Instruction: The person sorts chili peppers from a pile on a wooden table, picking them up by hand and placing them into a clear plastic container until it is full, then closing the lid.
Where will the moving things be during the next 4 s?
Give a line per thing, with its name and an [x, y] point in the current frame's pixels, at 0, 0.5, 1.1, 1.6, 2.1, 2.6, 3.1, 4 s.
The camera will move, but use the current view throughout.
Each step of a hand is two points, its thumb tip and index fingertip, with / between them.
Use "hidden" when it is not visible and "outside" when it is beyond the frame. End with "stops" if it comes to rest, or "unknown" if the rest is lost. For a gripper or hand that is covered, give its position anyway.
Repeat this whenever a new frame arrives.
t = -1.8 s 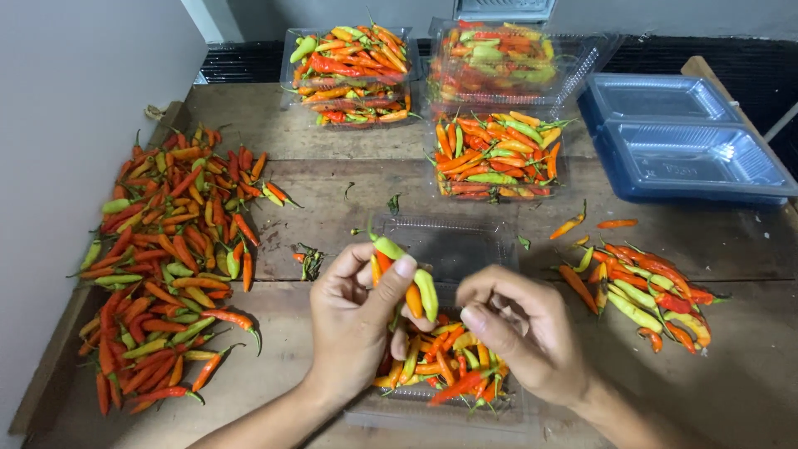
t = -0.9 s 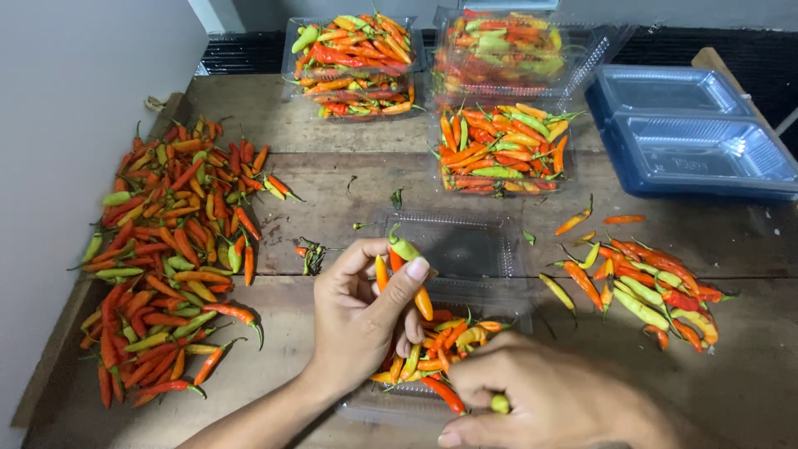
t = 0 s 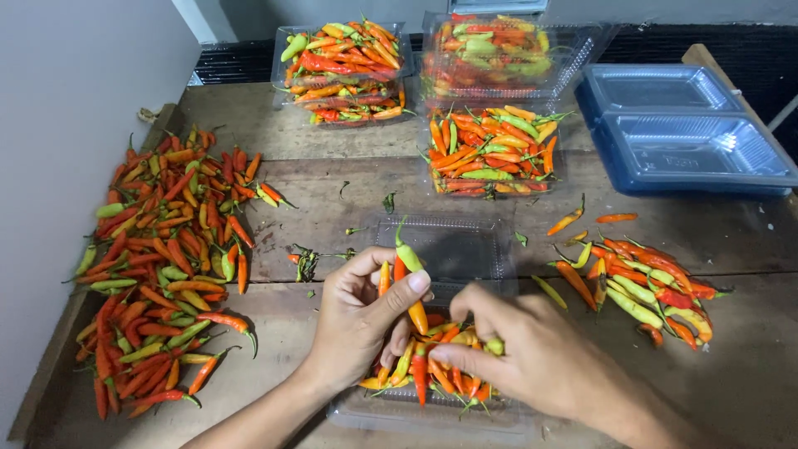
pale green chili: [495, 345] [446, 355] [434, 363] stops
pale green chili with stem: [409, 257] [437, 275] [459, 273] [458, 298] [453, 331] [448, 364] stops
plump orange chili: [418, 314] [405, 344] [387, 314] [376, 302] [418, 309] [487, 316] [464, 348] [429, 398]
small red chili: [400, 269] [405, 288] [379, 257] [359, 258] [398, 275] [382, 313] [418, 300] [463, 269]
yellow-orange chili: [384, 278] [390, 297] [367, 271] [351, 266] [380, 283] [378, 284] [376, 285] [406, 268]
left hand: [424, 278]/[419, 283] [441, 303]/[438, 301] [401, 259]/[422, 272] [377, 262]/[403, 268] [413, 278]/[425, 268] [378, 256]/[413, 268] [402, 279]/[414, 276] [399, 280]/[420, 248]
right hand: [441, 357]/[460, 323] [442, 358]/[440, 316] [461, 297]/[462, 275] [461, 300]/[445, 289] [424, 351]/[428, 324] [501, 325]/[490, 295] [439, 327]/[442, 322] [467, 297]/[460, 262]

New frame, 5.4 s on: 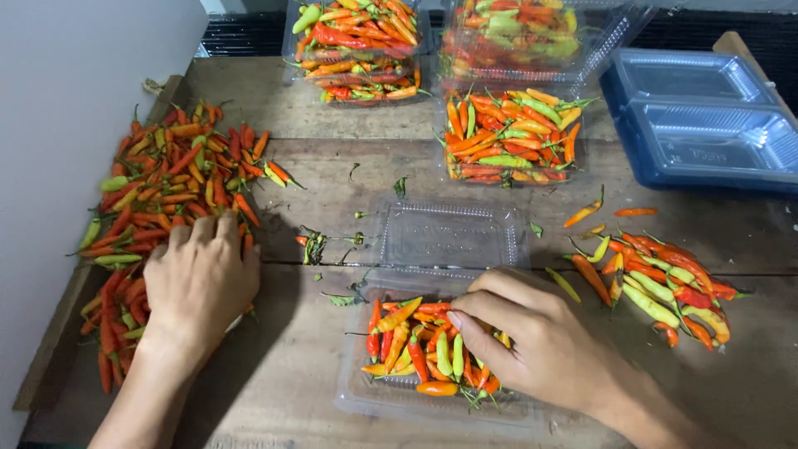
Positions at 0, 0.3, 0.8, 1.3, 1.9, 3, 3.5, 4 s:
short light green chili: hidden hidden hidden [243, 225] [445, 288] [462, 355] [488, 395] [488, 395]
red-orange chili: hidden hidden hidden hidden [430, 258] [394, 258] [443, 293] [500, 251]
orange chili with green stem: hidden hidden hidden hidden [423, 283] [377, 252] [409, 310] [392, 288]
left hand: [256, 244]/[225, 216] [229, 252]/[244, 231] [248, 247]/[261, 219] [238, 239]/[246, 224] [415, 273]/[449, 258] [386, 270]/[404, 273] [429, 319]/[445, 278] [416, 292]/[415, 273]
right hand: [455, 316]/[451, 318] [457, 320]/[450, 320] [458, 319]/[453, 322] [457, 322]/[457, 325] [453, 310]/[457, 263] [468, 343]/[489, 351] [463, 311]/[437, 279] [521, 260]/[507, 249]

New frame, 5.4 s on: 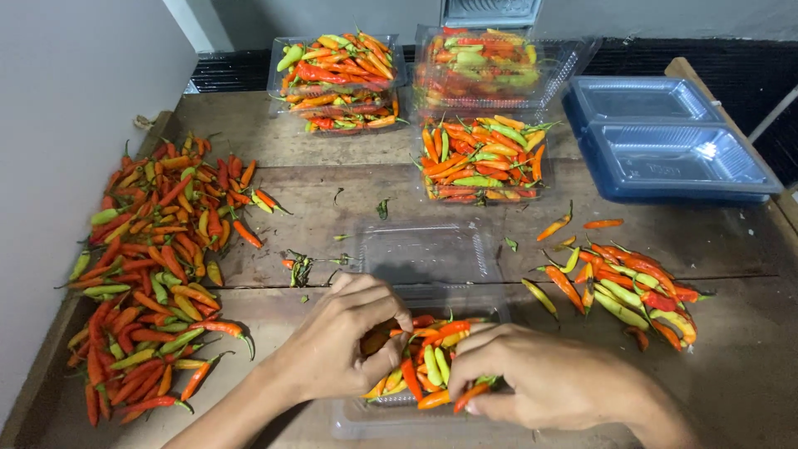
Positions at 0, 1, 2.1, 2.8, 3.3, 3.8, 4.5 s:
slender yellow-green chili: [261, 202] [261, 202] [261, 198] [256, 191] [251, 184] [418, 259] [470, 285]
glossy red-orange chili: hidden hidden hidden hidden hidden [408, 245] [399, 262]
tapered orange chili: hidden hidden hidden hidden [240, 144] [396, 247] [369, 263]
left hand: [401, 337]/[401, 336] [349, 283]/[339, 272] [269, 213]/[280, 169] [270, 219]/[293, 191] [258, 159]/[255, 139] [422, 270]/[417, 240] [391, 270]/[403, 244]
right hand: [470, 410]/[456, 407] [455, 316]/[461, 318] [455, 317]/[459, 317] [456, 315]/[460, 317] [449, 321]/[450, 318] [443, 311]/[450, 271] [479, 283]/[489, 245]

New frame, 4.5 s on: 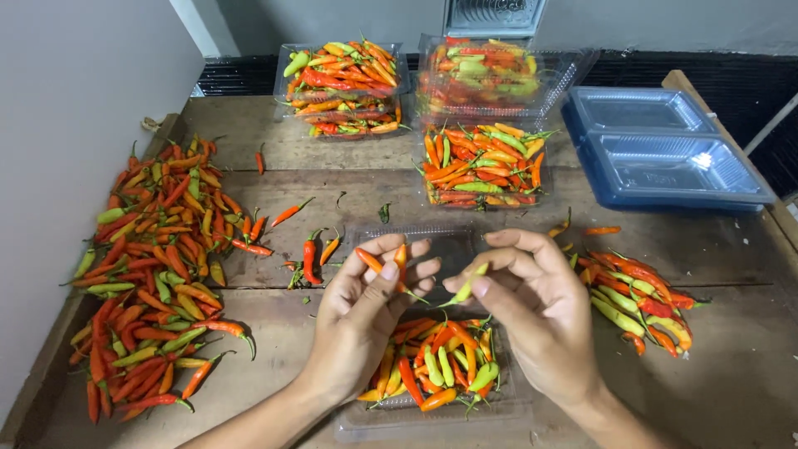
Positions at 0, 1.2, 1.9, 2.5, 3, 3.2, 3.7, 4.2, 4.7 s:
slender yellow-green chili: [470, 284] [453, 283] [462, 365] stops
glossy red-orange chili: [400, 262] [388, 268] [425, 296] [460, 398] stops
tapered orange chili: [372, 262] [361, 253] [387, 275] [401, 295] [423, 312] [421, 338] hidden hidden hidden
small orange chili: [329, 251] [329, 251] [329, 251] [329, 251] [329, 251] [329, 251] [329, 251] [329, 251] [327, 216]
left hand: [393, 269]/[405, 244] [378, 265]/[385, 250] [411, 293]/[404, 289] [420, 310]/[438, 266] [360, 239]/[364, 248] [268, 248]/[302, 192] [332, 241]/[320, 216] [290, 236]/[311, 209] [303, 230]/[313, 199]
right hand: [478, 283]/[488, 246] [462, 300]/[469, 244] [438, 317]/[439, 291] [427, 330]/[429, 294] [445, 324]/[441, 322] [433, 346]/[427, 331] [434, 334]/[424, 301] [440, 325]/[429, 299] [442, 327]/[432, 308]

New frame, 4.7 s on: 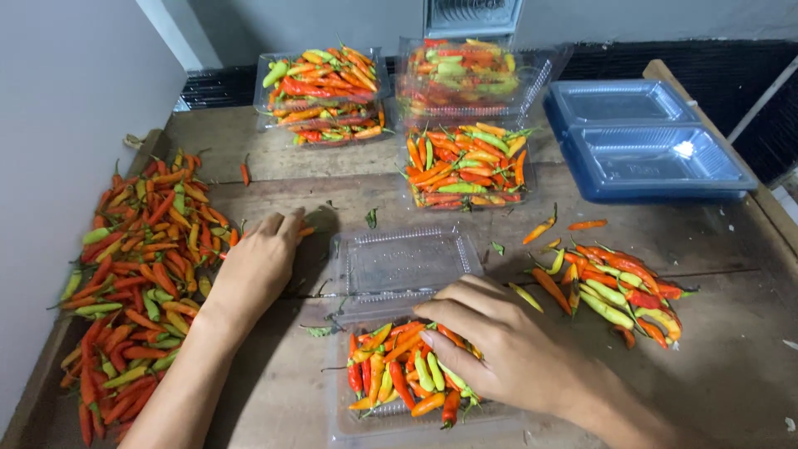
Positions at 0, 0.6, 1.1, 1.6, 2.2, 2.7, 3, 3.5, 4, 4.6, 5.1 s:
large wrinkled red chili: hidden [394, 334] [397, 321] [407, 311] [394, 376] [396, 373] [389, 368] [395, 399] [376, 386] stops
small orange chili: [305, 231] [388, 278] [375, 273] hidden [392, 305] [407, 325] hidden hidden hidden hidden hidden
slim red chili: [244, 173] [244, 173] [244, 173] [244, 173] [244, 173] [244, 173] [244, 173] [244, 173] [244, 173] [254, 169] [329, 209]
left hand: [290, 242]/[299, 211] [397, 291]/[391, 255] [387, 287]/[375, 250] [329, 261]/[330, 224] [410, 336]/[414, 309] [368, 413]/[392, 377] [382, 376]/[401, 358] [402, 421]/[371, 391] outside/[408, 359] [254, 190]/[257, 181] [320, 212]/[326, 216]
right hand: [425, 335]/[415, 317] [406, 341]/[412, 301] [407, 341]/[411, 290] [414, 334]/[424, 271] [428, 312]/[426, 302] [418, 311]/[416, 318] [415, 326]/[419, 329] [422, 328]/[423, 322] [443, 293]/[449, 284] [449, 282]/[448, 282] [431, 300]/[427, 257]

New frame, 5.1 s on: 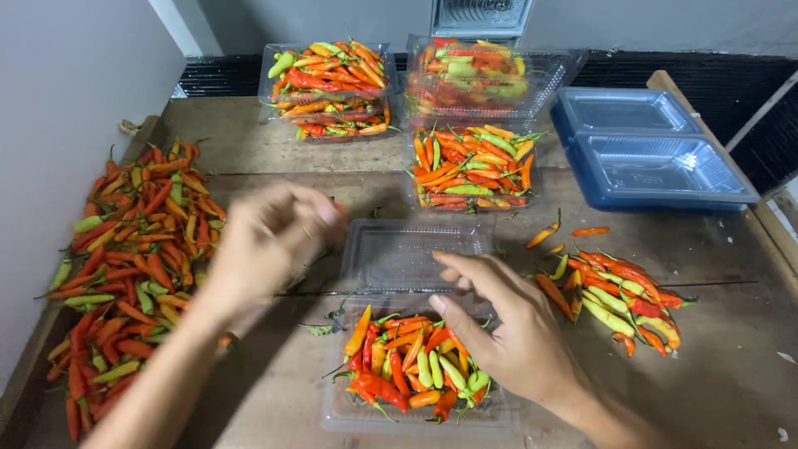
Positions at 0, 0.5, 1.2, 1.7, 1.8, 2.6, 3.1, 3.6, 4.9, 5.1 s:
slim red chili: [339, 210] [399, 328] hidden hidden hidden hidden hidden hidden hidden hidden
handful of red and orange chilies: [242, 246] [242, 246] [242, 246] [242, 246] [242, 246] [222, 203] [236, 216] [386, 287] stops
long orange chili: hidden hidden hidden hidden hidden hidden hidden [435, 318] [470, 295] [470, 296]
left hand: [327, 211]/[332, 216] [391, 310]/[402, 307] [363, 278]/[352, 263] [289, 273]/[298, 233] [229, 276]/[266, 214] [217, 240]/[234, 231] [245, 231]/[242, 202] [389, 313]/[396, 279] [376, 323]/[396, 304] [359, 313]/[384, 289]
right hand: [440, 305]/[437, 262] [429, 320]/[423, 322] [411, 364]/[404, 356] [412, 358]/[410, 350] [413, 357]/[411, 348] [419, 353]/[416, 348] [419, 352]/[416, 348] [425, 325]/[417, 307] [459, 301]/[454, 285] [458, 302]/[453, 284]

